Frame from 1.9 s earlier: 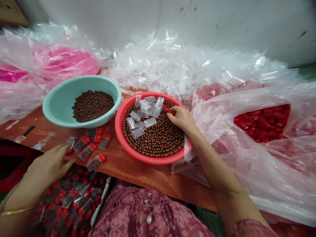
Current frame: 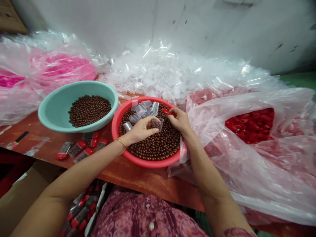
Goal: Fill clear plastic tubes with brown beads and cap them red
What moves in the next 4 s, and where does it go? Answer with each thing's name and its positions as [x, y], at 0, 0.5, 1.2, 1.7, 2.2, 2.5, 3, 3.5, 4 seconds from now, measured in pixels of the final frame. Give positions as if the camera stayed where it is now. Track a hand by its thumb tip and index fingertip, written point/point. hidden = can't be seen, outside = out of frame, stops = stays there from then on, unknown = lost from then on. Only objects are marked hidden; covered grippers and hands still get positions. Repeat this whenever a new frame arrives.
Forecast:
clear plastic tube: [156, 123] [155, 125] [158, 125] [157, 122] [161, 129] [159, 126] [150, 119] [149, 114] [149, 114]
red cap: [166, 112] [168, 117] [170, 115] [173, 115] [170, 117] [163, 117] [136, 147] stops
red cap: hidden hidden hidden hidden [182, 110] [178, 119] [143, 143] stops
left hand: [159, 130]/[161, 124] [158, 131]/[159, 126] [157, 130]/[158, 127] [160, 128]/[160, 123] [162, 134]/[164, 132] [162, 131]/[161, 131] [153, 121]/[153, 121] [149, 119]/[149, 119] [148, 120]/[149, 119]
right hand: [168, 115]/[167, 114] [164, 121]/[166, 124] [163, 120]/[165, 122] [164, 118]/[167, 121] [172, 109]/[167, 113] [166, 119]/[162, 115] [166, 125]/[161, 123] [145, 145]/[142, 141] [154, 132]/[157, 135]

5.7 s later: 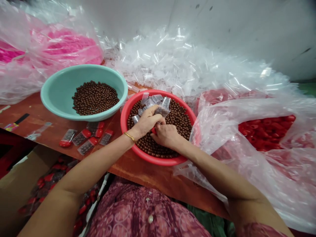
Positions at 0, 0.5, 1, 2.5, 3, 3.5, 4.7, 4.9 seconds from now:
clear plastic tube: [162, 111] [166, 119] [165, 124] hidden hidden hidden hidden hidden
red cap: [154, 131] [175, 112] [171, 118] hidden hidden hidden hidden hidden
clear plastic tube: hidden hidden hidden [139, 132] [139, 132] [149, 133] [166, 126] [167, 123]
left hand: [162, 120]/[163, 116] [167, 126]/[169, 121] [167, 129]/[166, 127] unknown
right hand: [152, 133]/[156, 129] [178, 115]/[169, 111] [172, 125]/[166, 115] [227, 126]/[232, 124] [246, 132]/[252, 132] [220, 111]/[225, 113] [182, 119]/[181, 119] [184, 119]/[181, 118]

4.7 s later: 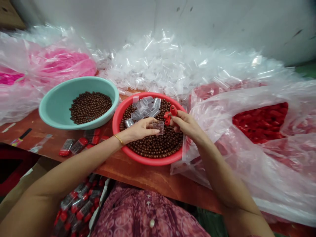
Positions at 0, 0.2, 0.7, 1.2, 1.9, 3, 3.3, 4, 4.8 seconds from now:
clear plastic tube: [157, 127] [158, 124] [157, 123] [157, 122] [154, 128] [83, 151] [61, 159] hidden hidden
red cap: [167, 120] [168, 120] [166, 117] [163, 118] [158, 125] [85, 148] [65, 154] hidden hidden
clear plastic tube: [142, 124] [142, 124] [142, 124] [142, 124] [142, 124] [142, 124] [142, 124] [152, 124] [160, 125]
red cap: hidden hidden hidden hidden [163, 118] [166, 117] [168, 118] [169, 115] [174, 111]
left hand: [160, 132]/[161, 127] [160, 130]/[163, 125] [157, 128]/[162, 124] [160, 128]/[161, 125] [156, 134]/[155, 131] unknown
right hand: [171, 118]/[170, 118] [172, 118]/[170, 118] [166, 118]/[167, 123] [168, 122]/[160, 114] [162, 134]/[154, 123] [168, 121]/[165, 118] [168, 121]/[167, 115] [165, 117]/[168, 114] [172, 112]/[170, 112]

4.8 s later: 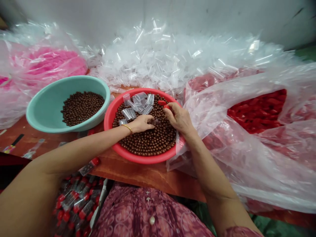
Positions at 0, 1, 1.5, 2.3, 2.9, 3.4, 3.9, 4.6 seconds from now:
clear plastic tube: [154, 122] [149, 115] [148, 121] [154, 135] [100, 144] hidden hidden hidden
red cap: [167, 107] [163, 106] [151, 115] [158, 134] [106, 139] hidden hidden hidden
clear plastic tube: [123, 122] [123, 122] [123, 122] [123, 122] [123, 122] [123, 122] [129, 125] [154, 124]
left hand: [153, 126]/[154, 125] [151, 122]/[153, 115] [151, 127]/[150, 123] [153, 142]/[152, 135] [109, 144]/[104, 145] [72, 155]/[78, 150] [128, 124]/[128, 126] [154, 129]/[156, 126]
right hand: [164, 108]/[164, 108] [166, 109]/[161, 103] [155, 122]/[148, 111] [155, 105]/[145, 101] [160, 105]/[162, 99] [163, 111]/[160, 111] [163, 109]/[160, 109] [164, 108]/[160, 108]

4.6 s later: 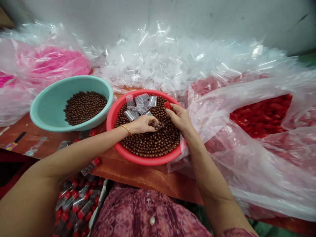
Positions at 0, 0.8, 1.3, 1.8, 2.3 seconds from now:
clear plastic tube: [156, 125] [147, 126] [146, 129] [147, 125] [147, 131]
red cap: [167, 105] [168, 112] [160, 123] [150, 120] [150, 130]
left hand: [156, 131]/[158, 128] [153, 132]/[156, 123] [151, 135]/[154, 130] [151, 130]/[152, 129] [149, 136]/[153, 131]
right hand: [167, 110]/[163, 109] [161, 118]/[160, 113] [152, 131]/[157, 129] [151, 119]/[148, 121] [150, 130]/[147, 131]

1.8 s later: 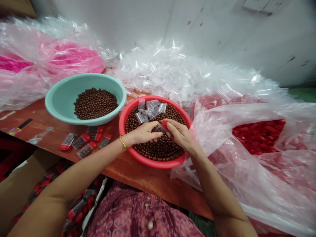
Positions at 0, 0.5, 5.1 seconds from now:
red cap: [164, 124] [162, 133] hidden
left hand: [163, 134]/[162, 133] [158, 139]/[162, 135] [162, 140]/[163, 138]
right hand: [165, 123]/[159, 125] [162, 133]/[157, 134] unknown

